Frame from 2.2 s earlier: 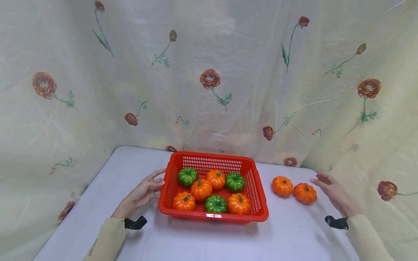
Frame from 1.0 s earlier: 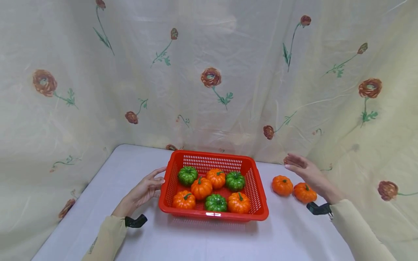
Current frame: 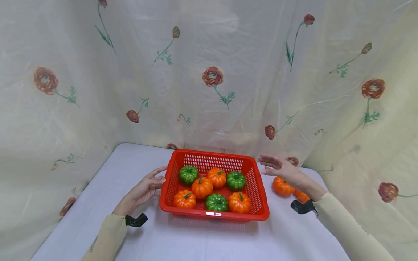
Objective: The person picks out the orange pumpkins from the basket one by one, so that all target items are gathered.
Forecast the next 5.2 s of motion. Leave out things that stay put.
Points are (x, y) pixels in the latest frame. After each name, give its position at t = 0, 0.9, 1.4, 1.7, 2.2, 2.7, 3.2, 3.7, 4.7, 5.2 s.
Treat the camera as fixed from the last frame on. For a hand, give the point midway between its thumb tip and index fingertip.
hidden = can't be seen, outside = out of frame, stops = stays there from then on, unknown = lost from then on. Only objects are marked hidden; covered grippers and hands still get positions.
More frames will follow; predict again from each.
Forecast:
right hand: (263, 162) (234, 167) (223, 171) (217, 174) (212, 178) (210, 180) stops

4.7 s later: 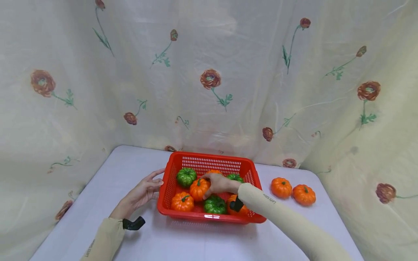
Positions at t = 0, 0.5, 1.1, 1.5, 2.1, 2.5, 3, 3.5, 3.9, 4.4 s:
orange toy pumpkin: (200, 189) (201, 189) (201, 189) (204, 187) (209, 185) (214, 184) (228, 183) (244, 181) (260, 179) (284, 178)
right hand: (207, 184) (207, 183) (208, 183) (210, 181) (215, 180) (220, 179) (234, 177) (250, 177) (266, 176) (289, 176)

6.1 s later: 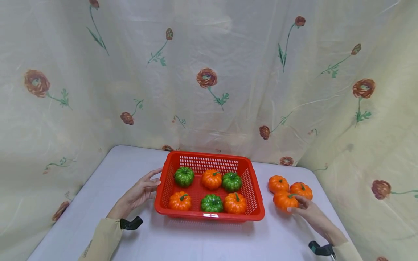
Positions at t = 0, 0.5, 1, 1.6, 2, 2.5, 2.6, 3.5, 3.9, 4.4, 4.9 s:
right hand: (290, 197) (287, 201) (287, 202) (289, 199) (293, 194) (296, 183) (295, 181) (275, 169) (267, 165) (254, 162) (243, 160)

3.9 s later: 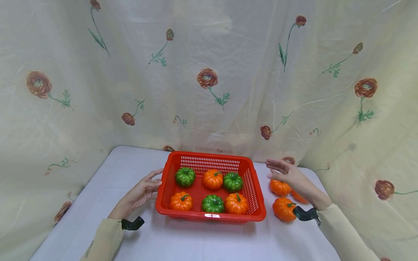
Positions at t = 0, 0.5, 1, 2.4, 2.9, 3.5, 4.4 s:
right hand: (268, 166) (255, 162) (244, 161) (225, 170) (221, 172) (215, 176) (213, 176)

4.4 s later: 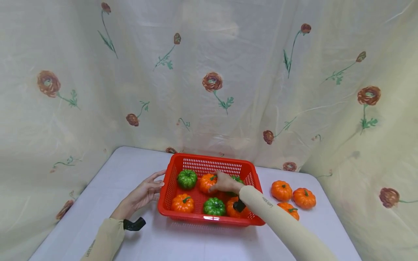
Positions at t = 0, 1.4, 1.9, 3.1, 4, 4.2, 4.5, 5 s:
orange toy pumpkin: (210, 184) (218, 182) (224, 181) (242, 185) (272, 192) (276, 194) (287, 198) (307, 205)
right hand: (215, 179) (223, 178) (229, 177) (247, 180) (275, 187) (279, 189) (289, 191) (307, 198)

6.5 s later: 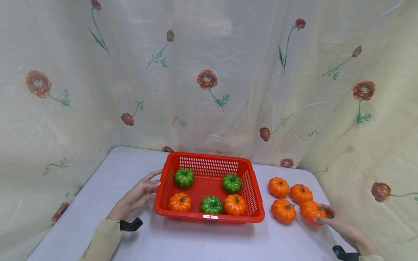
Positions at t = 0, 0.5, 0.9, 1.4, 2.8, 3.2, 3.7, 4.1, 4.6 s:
right hand: (313, 205) (311, 209) (311, 211) (311, 210) (319, 196) (314, 191) (299, 181) (288, 176) (275, 173)

